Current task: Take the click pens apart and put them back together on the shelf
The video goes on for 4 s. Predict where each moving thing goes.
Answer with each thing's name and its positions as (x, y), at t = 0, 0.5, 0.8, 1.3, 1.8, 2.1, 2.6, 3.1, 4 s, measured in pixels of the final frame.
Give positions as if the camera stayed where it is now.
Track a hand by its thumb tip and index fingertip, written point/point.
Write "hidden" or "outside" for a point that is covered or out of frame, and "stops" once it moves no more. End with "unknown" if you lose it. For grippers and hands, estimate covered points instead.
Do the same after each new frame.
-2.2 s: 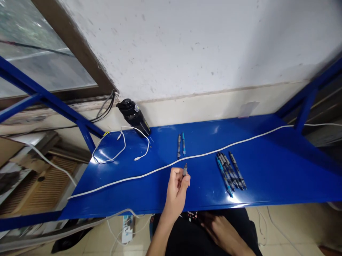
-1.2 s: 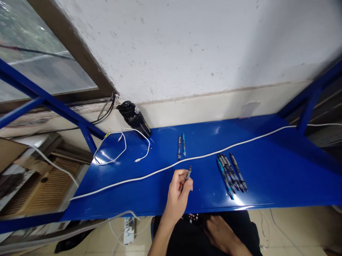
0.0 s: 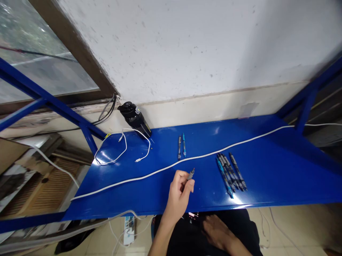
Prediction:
grey click pen: (190, 176) (192, 177) (194, 176) (189, 180) (190, 180) (190, 179) (193, 182) (191, 189) (196, 189)
left hand: (191, 179)/(191, 180) (190, 180)/(196, 188) (192, 179)/(199, 180) (190, 179)/(193, 177) (193, 181)/(194, 179) (191, 181)/(193, 177) (189, 179)/(194, 178) (192, 181)/(190, 187) (192, 183)/(198, 186)
right hand: (205, 231)/(200, 229) (203, 225)/(199, 224) (200, 223)/(198, 226) (199, 219)/(199, 225) (200, 224)/(196, 222) (201, 222)/(198, 222) (200, 218)/(198, 221) (200, 218)/(199, 222) (212, 199)/(208, 197)

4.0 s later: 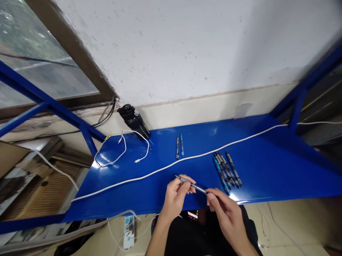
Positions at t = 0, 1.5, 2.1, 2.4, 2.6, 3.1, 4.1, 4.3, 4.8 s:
grey click pen: (193, 186) (279, 171) (290, 168) (265, 169) (247, 167) (233, 168) (237, 170) stops
grey click pen: (177, 146) (177, 146) (177, 146) (177, 146) (176, 144) (180, 164) (186, 174) (185, 174) (185, 177)
left hand: (189, 181)/(195, 184) (204, 190)/(207, 187) (182, 150)/(180, 146) (177, 150)/(177, 145) (177, 147)/(175, 142) (181, 167)/(181, 162) (191, 178)/(189, 175) (185, 175)/(185, 165) (185, 175)/(186, 175)
right hand: (209, 196)/(206, 194) (318, 168)/(312, 167) (336, 166)/(311, 175) (270, 173)/(253, 163) (241, 175)/(238, 162) (235, 183)/(232, 166) (193, 185)/(186, 172) (196, 182)/(186, 177) (195, 185)/(186, 180)

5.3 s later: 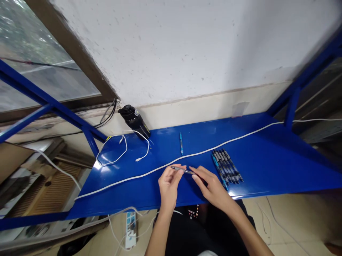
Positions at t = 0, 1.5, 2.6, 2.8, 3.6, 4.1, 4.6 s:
left hand: (182, 169)/(180, 166) (186, 170)/(185, 173) (173, 165)/(173, 165) (177, 166)/(178, 165) (186, 170)/(187, 170) stops
right hand: (195, 176)/(187, 171) (195, 177)/(190, 174) (201, 171)/(195, 168) (201, 172)/(195, 168) (197, 176)/(192, 175) (196, 176)/(193, 180) (195, 176)/(195, 183)

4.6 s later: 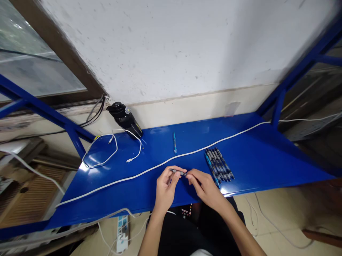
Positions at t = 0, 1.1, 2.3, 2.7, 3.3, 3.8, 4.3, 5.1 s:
grey click pen: (183, 174) (183, 174) (278, 167) (284, 170) (264, 157) (229, 161) (229, 164) (229, 164)
light blue click pen: (175, 142) (175, 142) (175, 142) (175, 142) (174, 144) (177, 140) (179, 133) (180, 134)
left hand: (180, 171)/(182, 171) (178, 171)/(181, 171) (183, 173)/(186, 172) (182, 152)/(181, 151) (174, 140)/(174, 137) (177, 142)/(178, 138) (176, 130)/(175, 127) (176, 129)/(175, 133)
right hand: (188, 176)/(189, 183) (188, 177)/(189, 185) (316, 165)/(295, 176) (324, 172)/(305, 181) (280, 157)/(264, 157) (227, 169)/(226, 161) (211, 141)/(207, 138) (185, 137)/(185, 140)

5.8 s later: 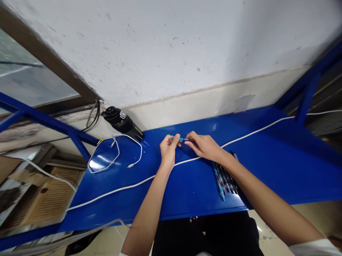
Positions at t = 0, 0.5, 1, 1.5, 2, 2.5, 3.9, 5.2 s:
light blue click pen: (183, 140) (183, 138) (177, 137) (167, 134) (167, 134) (167, 135) (173, 135) (183, 140)
left hand: (179, 134)/(177, 140) (180, 135)/(180, 135) (170, 131)/(171, 135) (154, 131)/(158, 132) (156, 130)/(160, 132) (157, 131)/(161, 132) (163, 131)/(167, 132) (189, 141)/(183, 137)

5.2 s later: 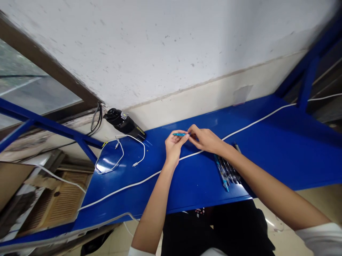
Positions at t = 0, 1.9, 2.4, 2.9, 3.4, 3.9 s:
left hand: (189, 135)/(183, 132) (178, 130)/(183, 133) (180, 131)/(183, 135) (180, 131)/(183, 134) (182, 132)/(185, 139) (181, 133)/(189, 137)
right hand: (188, 137)/(188, 135) (217, 228)/(204, 222) (215, 230)/(211, 226) (215, 229)/(211, 226) (210, 222)/(204, 222) (209, 213)/(206, 213)

